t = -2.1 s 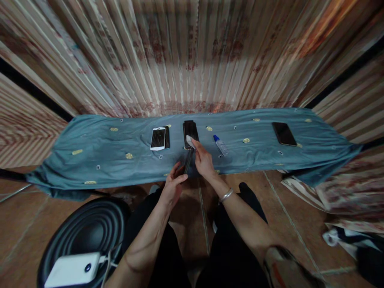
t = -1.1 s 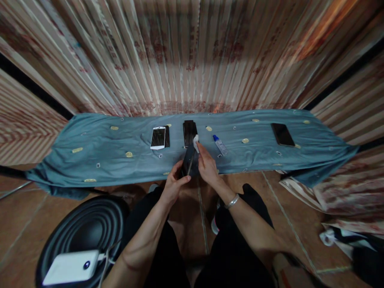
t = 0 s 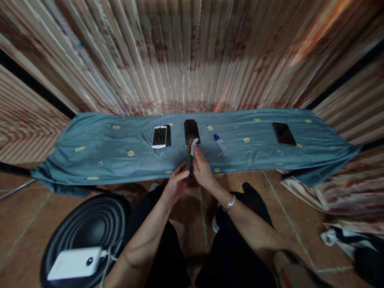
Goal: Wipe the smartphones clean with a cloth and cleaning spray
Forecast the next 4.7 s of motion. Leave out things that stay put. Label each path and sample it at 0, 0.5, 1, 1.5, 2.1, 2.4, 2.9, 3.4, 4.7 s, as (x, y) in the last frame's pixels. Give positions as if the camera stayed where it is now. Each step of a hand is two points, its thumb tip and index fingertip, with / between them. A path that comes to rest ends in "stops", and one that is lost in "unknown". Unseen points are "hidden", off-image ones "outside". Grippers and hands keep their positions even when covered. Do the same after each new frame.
dark green-backed smartphone: (190, 163) (191, 164) (186, 161) (180, 156) (187, 165) (183, 155) (184, 157) (182, 159) (189, 168)
small white cleaning cloth: (194, 146) (194, 145) (192, 151) (183, 160) (186, 153) (183, 160) (184, 164) (181, 171) (194, 151)
left hand: (189, 171)/(191, 162) (190, 173)/(191, 164) (184, 169)/(188, 166) (181, 165)/(184, 162) (190, 171)/(186, 161) (188, 169)/(182, 159) (183, 166)/(180, 158) (177, 161)/(181, 163) (184, 166)/(192, 165)
right hand: (194, 160)/(191, 144) (193, 157)/(191, 143) (191, 160)/(189, 149) (186, 170)/(179, 158) (192, 165)/(183, 152) (191, 170)/(180, 160) (190, 175)/(180, 164) (187, 182)/(176, 172) (194, 162)/(191, 148)

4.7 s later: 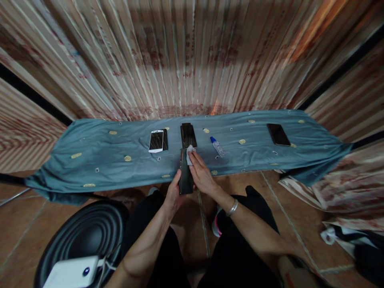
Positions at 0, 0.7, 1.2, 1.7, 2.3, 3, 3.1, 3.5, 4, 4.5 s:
dark green-backed smartphone: (186, 171) (175, 169) (173, 166) (167, 165) (179, 167) (191, 174) (191, 175) (190, 175) (191, 175) (182, 174)
small white cleaning cloth: (190, 154) (181, 170) (171, 179) (175, 178) (185, 164) (193, 154) (191, 154) (195, 154) (193, 154) (182, 161)
left hand: (180, 170)/(188, 169) (169, 166)/(178, 164) (166, 165)/(178, 167) (158, 165)/(172, 160) (171, 167)/(181, 162) (187, 171)/(192, 168) (188, 172)/(191, 166) (185, 172)/(188, 166) (188, 172)/(188, 164) (177, 169)/(179, 165)
right hand: (190, 166)/(187, 151) (186, 181)/(176, 169) (180, 193)/(168, 183) (184, 191)/(171, 179) (191, 176)/(183, 162) (197, 165)/(191, 150) (196, 165)/(190, 150) (200, 162)/(193, 149) (199, 166)/(191, 150) (189, 180)/(177, 167)

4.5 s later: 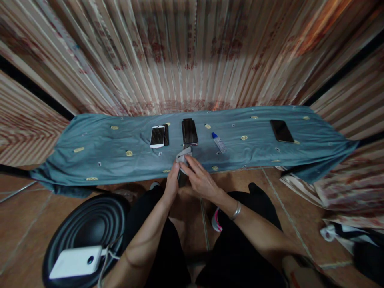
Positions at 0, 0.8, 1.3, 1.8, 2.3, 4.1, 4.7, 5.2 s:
dark green-backed smartphone: (182, 169) (188, 165) (188, 166) (176, 165) (177, 166) (170, 165) (175, 163) (180, 162)
small white cleaning cloth: (183, 156) (195, 149) (195, 158) (186, 167) (186, 166) (171, 175) (186, 169) (193, 166)
left hand: (178, 164)/(180, 160) (190, 169)/(185, 158) (183, 165)/(181, 156) (174, 161)/(179, 159) (176, 162)/(175, 156) (163, 160)/(177, 160) (170, 162)/(164, 154) (163, 159)/(165, 155)
right hand: (190, 175)/(178, 162) (198, 160)/(194, 144) (194, 160)/(191, 149) (185, 170)/(180, 160) (185, 169)/(181, 160) (174, 185)/(166, 175) (181, 174)/(178, 172) (186, 168)/(186, 169)

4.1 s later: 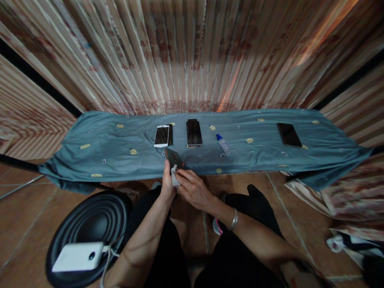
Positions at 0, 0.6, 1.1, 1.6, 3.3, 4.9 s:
dark green-backed smartphone: (173, 165) (179, 163) (184, 162) (181, 164) hidden hidden
small white cleaning cloth: (175, 175) (189, 170) (197, 167) (197, 167) (186, 164) (189, 162)
left hand: (167, 159)/(180, 160) (174, 162)/(168, 153) (166, 158)/(169, 155) (171, 161)/(183, 160) unknown
right hand: (177, 185)/(170, 175) (184, 175)/(181, 173) (190, 169)/(190, 170) (191, 169)/(189, 170) (183, 181)/(179, 165) (188, 176)/(186, 162)

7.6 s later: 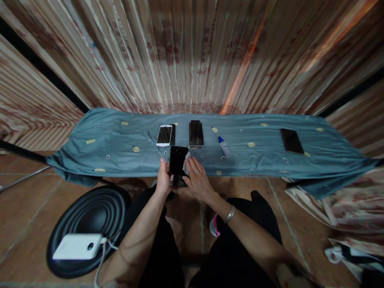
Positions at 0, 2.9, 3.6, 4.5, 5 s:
small white cleaning cloth: (187, 162) (186, 152) (189, 154) (189, 155) (186, 164)
left hand: (163, 155)/(180, 158) (172, 161)/(183, 156) (169, 159)/(184, 156) (169, 159)/(185, 156) (165, 158)/(182, 155)
right hand: (184, 176)/(184, 159) (178, 168)/(180, 151) (182, 168)/(187, 151) (181, 172)/(185, 154) (179, 186)/(181, 166)

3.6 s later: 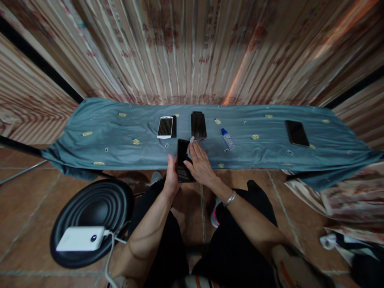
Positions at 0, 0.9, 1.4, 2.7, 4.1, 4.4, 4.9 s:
small white cleaning cloth: (191, 146) (192, 147) (189, 157) (187, 155) (202, 147) (205, 149) (205, 150)
left hand: (171, 152)/(187, 149) (171, 152)/(187, 148) (167, 150)/(184, 147) (174, 153)/(188, 150) (181, 157)/(191, 157) (184, 156)/(194, 158) (185, 157)/(186, 159)
right hand: (184, 161)/(189, 144) (184, 165)/(187, 147) (181, 179)/(183, 159) (179, 176)/(180, 157) (196, 145)/(196, 147) (199, 143)/(199, 150) (200, 144)/(200, 148)

